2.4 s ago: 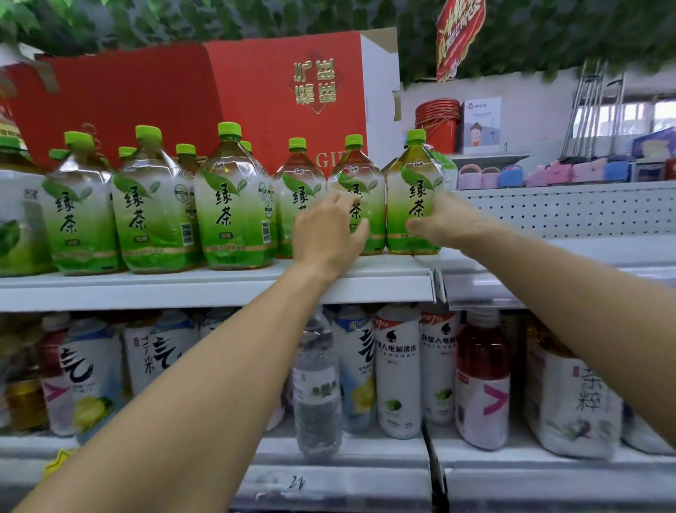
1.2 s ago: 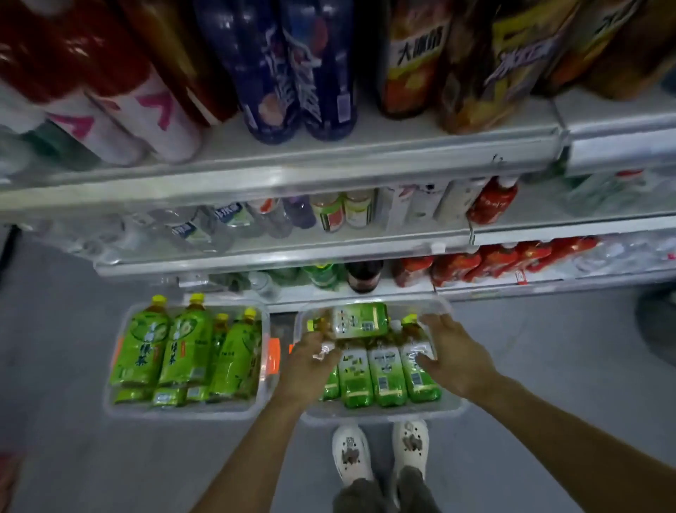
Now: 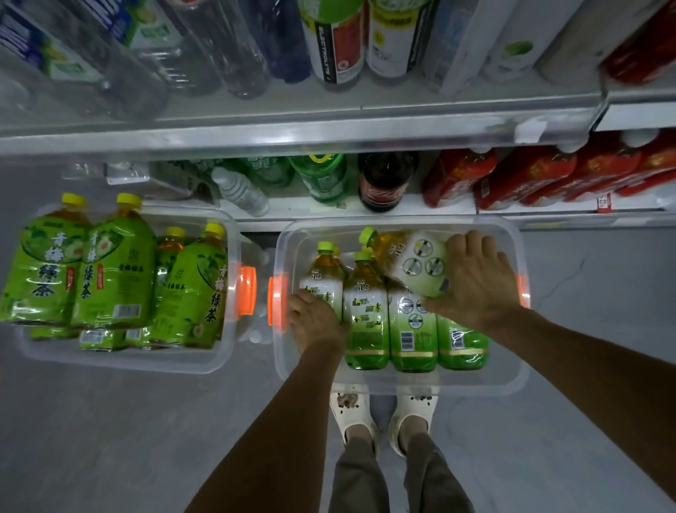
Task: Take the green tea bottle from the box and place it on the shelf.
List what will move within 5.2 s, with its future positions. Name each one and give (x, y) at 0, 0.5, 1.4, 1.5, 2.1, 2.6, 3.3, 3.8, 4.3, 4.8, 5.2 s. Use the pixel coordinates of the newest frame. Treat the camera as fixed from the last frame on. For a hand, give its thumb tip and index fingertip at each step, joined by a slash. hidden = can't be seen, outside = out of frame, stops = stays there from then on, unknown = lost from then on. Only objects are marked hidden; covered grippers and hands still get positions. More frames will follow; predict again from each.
left hand: (347, 322)/(297, 290) (349, 322)/(304, 269) unknown
right hand: (424, 305)/(453, 254) (419, 293)/(445, 238) unknown

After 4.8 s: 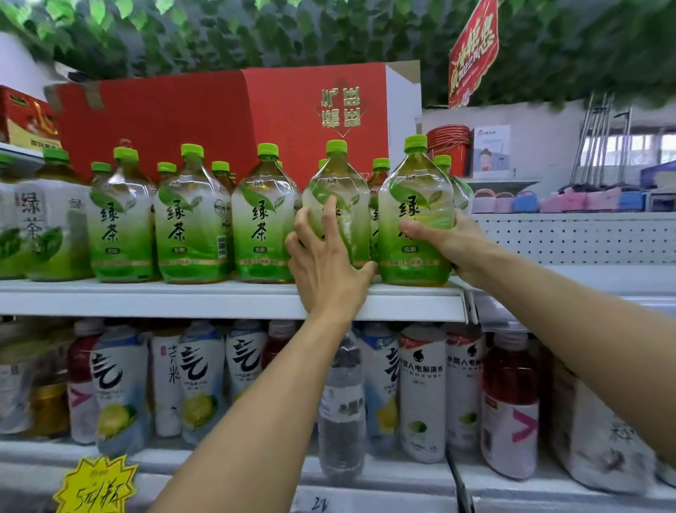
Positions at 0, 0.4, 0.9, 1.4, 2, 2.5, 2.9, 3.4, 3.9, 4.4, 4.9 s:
green tea bottle with green cap: (416, 217) (411, 218) (413, 201) stops
green tea bottle with green cap: outside outside outside outside outside outside outside outside outside outside (440, 285)
green tea bottle with green cap: outside outside outside outside outside outside outside outside outside outside (594, 191)
left hand: (372, 261)/(331, 197) (375, 262)/(329, 198) (328, 398)/(301, 341) outside outside outside outside outside outside outside/(290, 454) (455, 274)/(409, 271)
right hand: (395, 222)/(412, 217) (384, 222)/(412, 229) (366, 370)/(381, 323) outside outside outside outside outside outside outside/(464, 459) (551, 206)/(574, 200)

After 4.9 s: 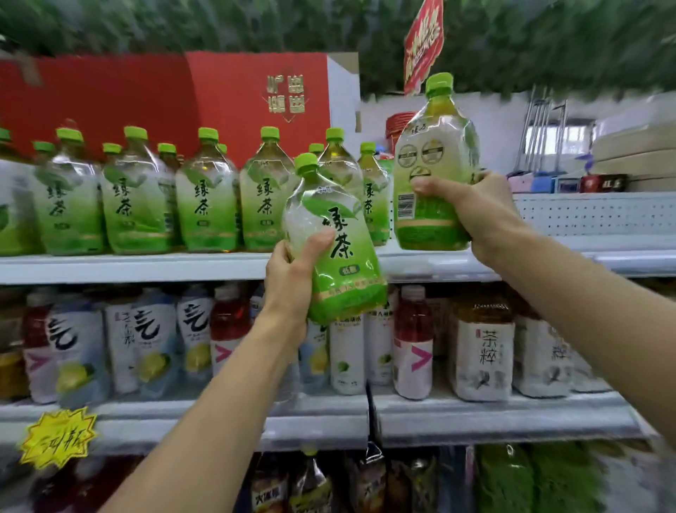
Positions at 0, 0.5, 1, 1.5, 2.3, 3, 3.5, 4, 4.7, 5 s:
green tea bottle with green cap: (335, 243) (365, 206) (358, 211) (355, 212) (385, 194) (395, 194) (394, 192) (396, 217) stops
green tea bottle with green cap: (435, 171) (437, 194) (427, 196) (413, 199) (435, 176) stops
left hand: (337, 232)/(321, 236) (373, 185)/(342, 197) (358, 198)/(353, 205) (355, 196)/(348, 205) (374, 163)/(360, 179) (362, 227)/(328, 169) (360, 232)/(324, 191) (264, 427)/(253, 380) outside outside
right hand: (405, 182)/(442, 179) (408, 201)/(471, 193) (404, 217)/(444, 197) (388, 214)/(443, 190) (379, 210)/(376, 198) (384, 204)/(390, 198) (380, 223)/(413, 196) (302, 425)/(318, 385) outside outside

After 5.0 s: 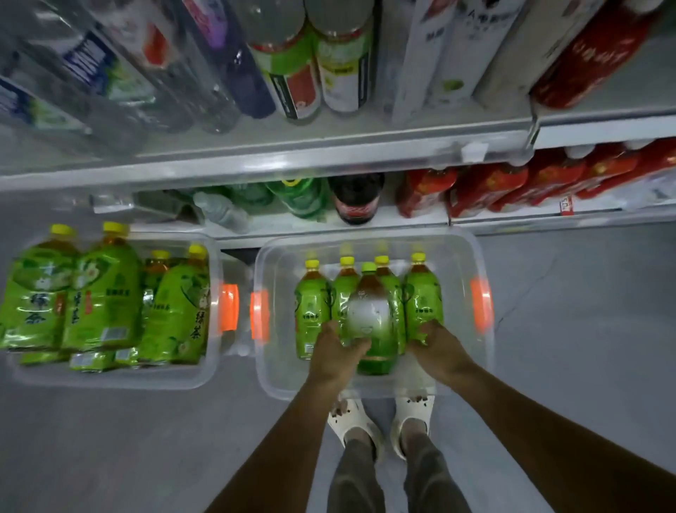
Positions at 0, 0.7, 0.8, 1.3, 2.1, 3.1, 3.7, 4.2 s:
left hand: (370, 338)/(336, 322) (383, 331)/(358, 307) (380, 327)/(354, 308) (375, 332)/(357, 292) unknown
right hand: (412, 345)/(420, 336) (416, 322)/(435, 306) (415, 319)/(437, 302) (399, 256)/(365, 278) unknown

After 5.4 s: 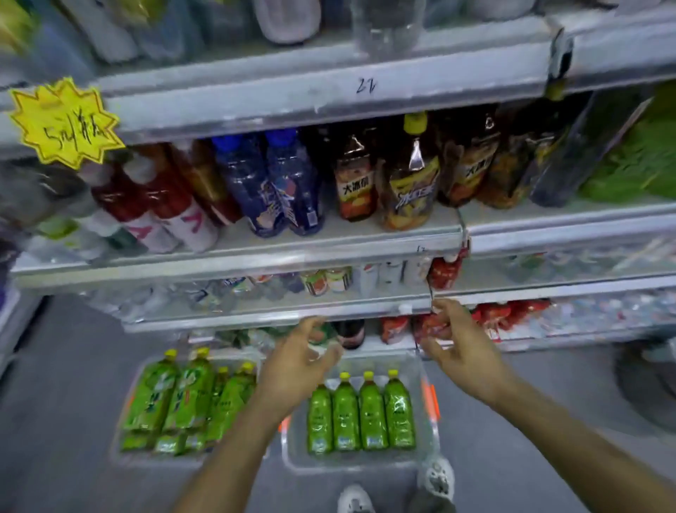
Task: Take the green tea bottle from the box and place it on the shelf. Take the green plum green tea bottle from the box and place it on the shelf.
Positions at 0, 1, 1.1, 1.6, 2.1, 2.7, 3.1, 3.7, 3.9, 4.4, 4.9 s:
green plum tea bottle with yellow cap: (320, 419) (320, 416) (319, 417) (320, 412) (321, 405) (314, 413) (312, 403) (288, 448) hidden hidden hidden
green plum tea bottle with yellow cap: (372, 415) (368, 410) (369, 411) (365, 407) (368, 410) (375, 403) (392, 381) (535, 343) outside hidden hidden
left hand: (342, 349)/(326, 322) (327, 382)/(318, 384) (327, 380)/(320, 384) (328, 388)/(322, 383) (339, 406)/(316, 384) (326, 416)/(304, 388) (321, 383)/(283, 357) (292, 248)/(282, 220) (406, 95)/(389, 122) unknown
right hand: (423, 339)/(429, 300) (364, 377)/(374, 388) (360, 379)/(371, 388) (361, 386)/(366, 385) (354, 402)/(375, 383) (367, 403)/(379, 374) (385, 369)/(400, 329) (548, 247)/(546, 177) outside unknown

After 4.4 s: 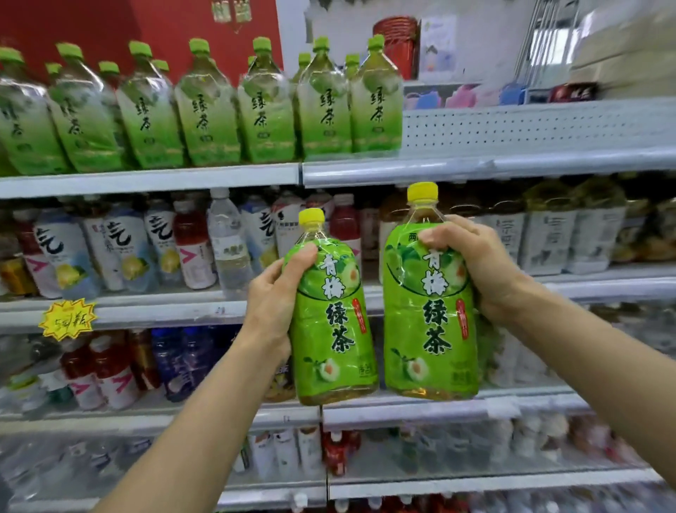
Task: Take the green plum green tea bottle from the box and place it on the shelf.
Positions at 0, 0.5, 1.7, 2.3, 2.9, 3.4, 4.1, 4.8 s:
green plum tea bottle with yellow cap: (330, 314) (371, 210) (405, 141) (402, 145) (489, 67) (512, 91) (473, 103) (502, 93)
green plum tea bottle with yellow cap: (428, 299) (467, 140) (445, 98) (426, 106) (462, 124) (434, 102) (432, 104) (467, 96)
left hand: (322, 251)/(322, 261) (365, 148)/(366, 163) (407, 82)/(400, 101) (401, 89)/(398, 108) outside/(461, 24) (448, 123)/(402, 96) (450, 133)/(400, 105) (480, 130)/(458, 101)
right hand: (414, 238)/(422, 239) (479, 71)/(457, 74) (441, 121)/(446, 112) (422, 127)/(434, 114) (490, 86)/(473, 67) (502, 101)/(508, 87) (466, 114)/(468, 102) (483, 130)/(488, 99)

